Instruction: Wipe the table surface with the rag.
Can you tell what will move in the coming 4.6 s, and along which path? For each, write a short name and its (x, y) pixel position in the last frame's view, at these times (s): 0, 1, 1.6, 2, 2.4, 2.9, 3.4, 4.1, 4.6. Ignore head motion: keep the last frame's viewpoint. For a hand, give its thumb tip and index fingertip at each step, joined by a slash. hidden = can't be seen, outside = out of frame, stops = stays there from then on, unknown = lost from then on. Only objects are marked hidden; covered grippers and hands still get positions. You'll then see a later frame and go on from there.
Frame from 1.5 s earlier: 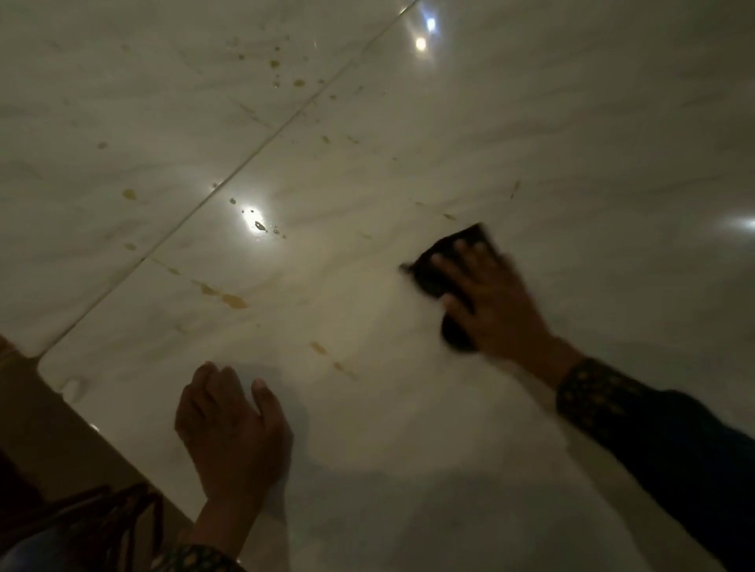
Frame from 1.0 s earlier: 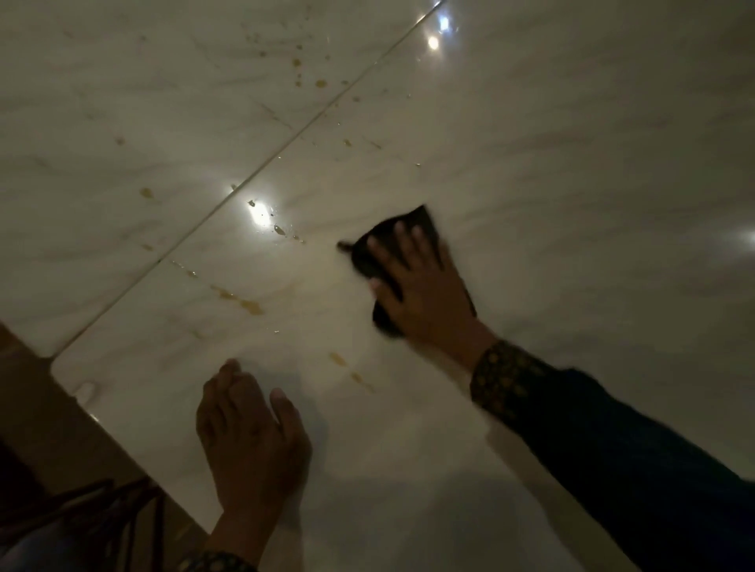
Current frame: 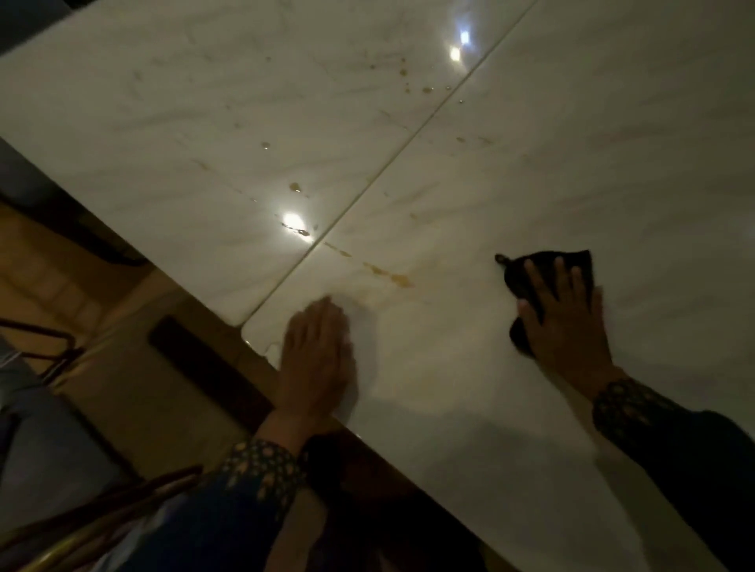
black rag: (552, 300) (343, 278) (444, 282) (541, 167) (444, 175) (475, 109) (472, 82) (493, 166) (391, 189)
left hand: (340, 338)/(334, 313) (238, 274)/(217, 248) (360, 245)/(349, 221) (397, 232)/(387, 203) (398, 232)/(389, 203) (396, 233)/(387, 204) (396, 233)/(387, 204) (362, 254)/(355, 223) (157, 175)/(142, 151)
right hand: (524, 303)/(532, 268) (322, 286)/(319, 251) (418, 287)/(426, 252) (516, 168)/(530, 141) (420, 186)/(414, 158) (453, 119)/(452, 94) (452, 88)/(456, 65) (466, 169)/(477, 143) (369, 192)/(380, 165)

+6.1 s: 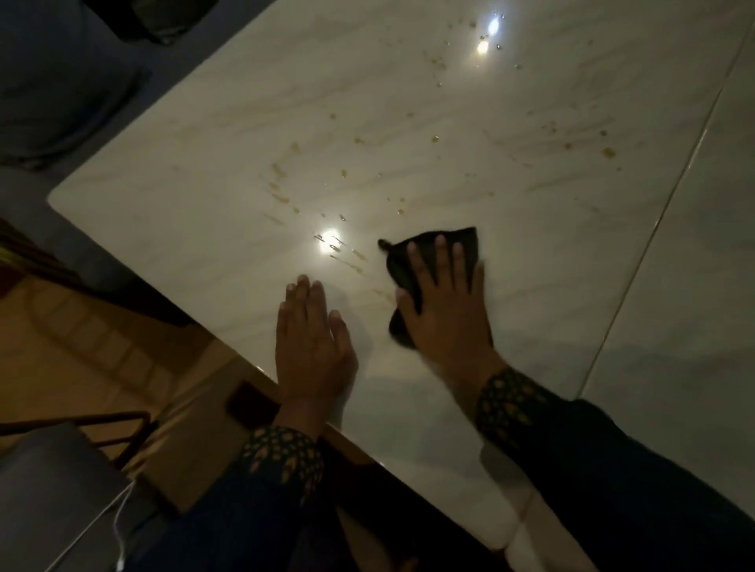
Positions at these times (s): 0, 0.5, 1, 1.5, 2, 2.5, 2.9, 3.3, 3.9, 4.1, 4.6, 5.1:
black rag: (436, 283) (415, 256) (407, 272) (461, 269) (261, 209) (286, 194) (134, 212) (170, 133) (281, 220) (225, 207) (361, 148) (329, 116)
left hand: (333, 313)/(314, 284) (195, 235)/(183, 212) (195, 209)/(176, 180) (194, 210)/(177, 182) (163, 187)/(170, 182) (108, 169)/(109, 148) (84, 151)/(112, 150) (91, 134)/(112, 146) (209, 98)/(230, 95) (254, 74)/(280, 78) (358, 36)/(371, 20) (358, 37)/(370, 27)
right hand: (407, 290)/(421, 248) (380, 254)/(414, 221) (376, 265)/(411, 236) (433, 259)/(470, 234) (236, 214)/(251, 179) (257, 188)/(298, 168) (114, 214)/(140, 183) (144, 123)/(173, 102) (263, 199)/(305, 201) (212, 189)/(251, 183) (351, 130)/(383, 126) (323, 97)/(357, 99)

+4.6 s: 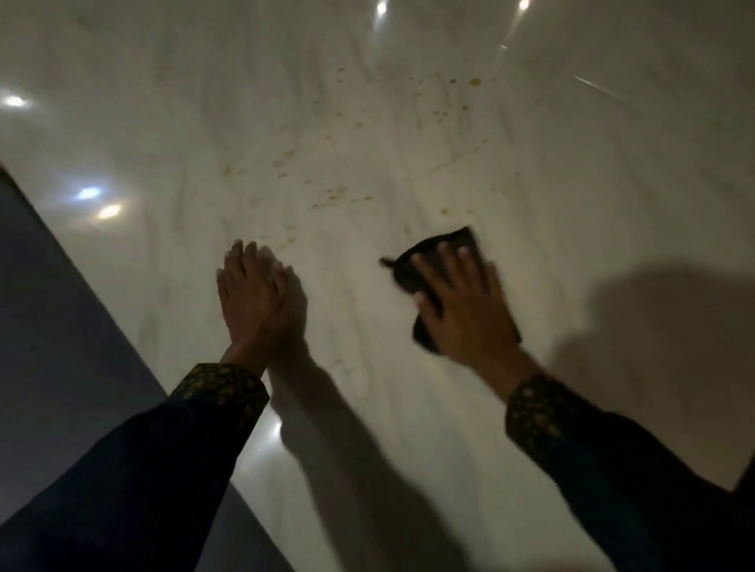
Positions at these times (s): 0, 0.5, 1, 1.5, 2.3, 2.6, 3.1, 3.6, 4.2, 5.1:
black rag: (451, 287) (403, 317) (544, 186) (390, 267) (433, 245) (362, 223) (360, 280) (324, 323) (217, 219) (327, 137)
left hand: (276, 269)/(251, 252) (279, 270)/(262, 255) (279, 265)/(271, 259) (276, 267)/(266, 254) (272, 271)/(260, 256) (229, 246)/(224, 227) (162, 191)/(162, 173) stops
right hand: (423, 295)/(423, 258) (371, 322)/(382, 282) (514, 186)/(538, 159) (375, 280)/(368, 241) (412, 251)/(419, 220) (329, 220)/(354, 194) (329, 272)/(364, 247) (304, 329)/(322, 292) (188, 222)/(198, 193) (303, 137)/(314, 112)

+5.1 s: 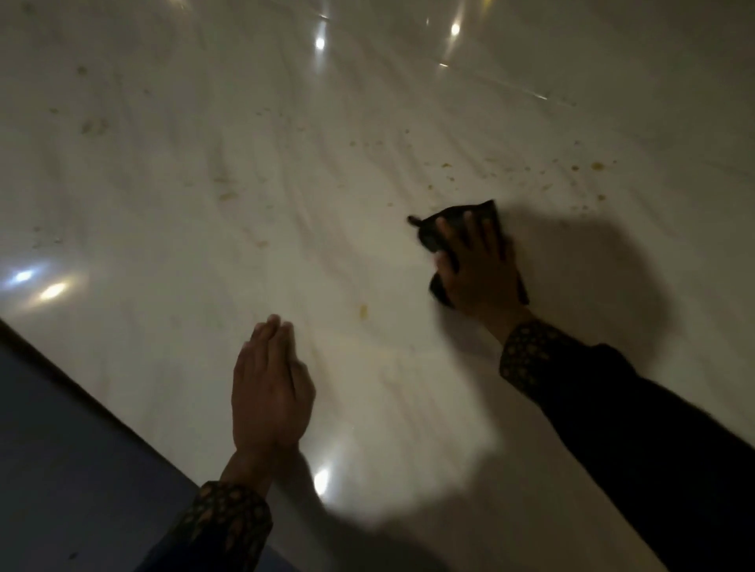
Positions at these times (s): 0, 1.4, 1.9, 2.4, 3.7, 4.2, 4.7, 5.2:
black rag: (470, 254) (594, 234) (551, 161) (592, 162) (407, 171) (393, 143) (344, 216) (271, 287)
left hand: (292, 362)/(281, 329) (388, 257)/(360, 245) (396, 252)/(369, 245) (392, 251)/(364, 242) (385, 257)/(363, 234) (174, 264)/(164, 255) (170, 264)/(161, 253) (136, 270)/(132, 253)
right hand: (441, 257)/(444, 225) (561, 237)/(589, 205) (520, 167)/(534, 142) (564, 162)/(582, 134) (376, 172)/(399, 141) (365, 144)/(385, 116) (322, 223)/(329, 190) (248, 305)/(247, 262)

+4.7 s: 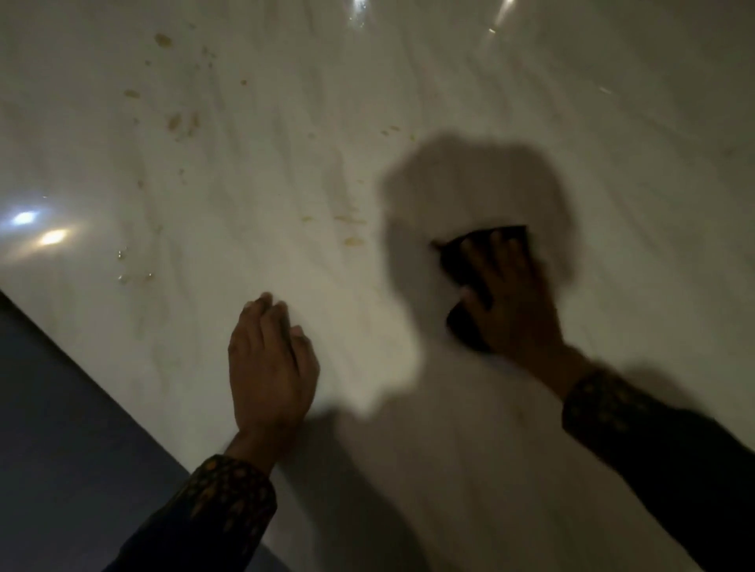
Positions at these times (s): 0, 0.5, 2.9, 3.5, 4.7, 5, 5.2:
black rag: (493, 287) (411, 371) (366, 183) (435, 201) (491, 121) (503, 108) (406, 134)
left hand: (292, 330)/(275, 308) (264, 345)/(254, 319) (174, 377)/(142, 344) (253, 284)/(221, 249) (304, 222)/(284, 190) stops
right hand: (466, 291)/(472, 247) (383, 390)/(381, 335) (331, 190)/(348, 149) (409, 202)/(426, 166) (470, 121)/(487, 92) (473, 102)/(504, 77) (376, 138)/(393, 110)

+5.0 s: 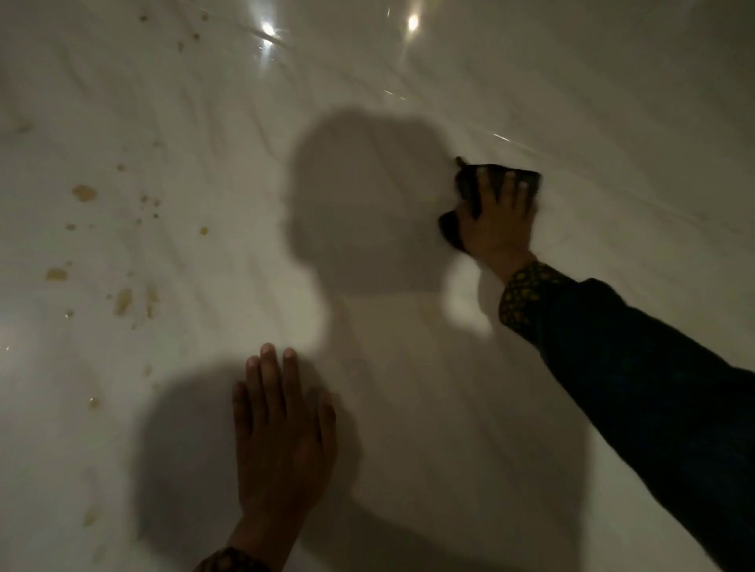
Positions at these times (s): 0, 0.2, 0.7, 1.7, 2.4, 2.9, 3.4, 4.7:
black rag: (492, 208) (405, 262) (586, 256) (440, 436) (399, 551) (242, 520) outside (296, 239)
left hand: (316, 401)/(281, 360) (320, 400)/(283, 359) (317, 397)/(281, 356) (318, 406)/(278, 364) outside outside outside outside
right hand: (461, 206)/(485, 175) (376, 277)/(383, 233) (552, 253)/(579, 224) (408, 456)/(419, 392) outside/(364, 507) (205, 554)/(204, 484) outside/(100, 550) (263, 242)/(296, 209)

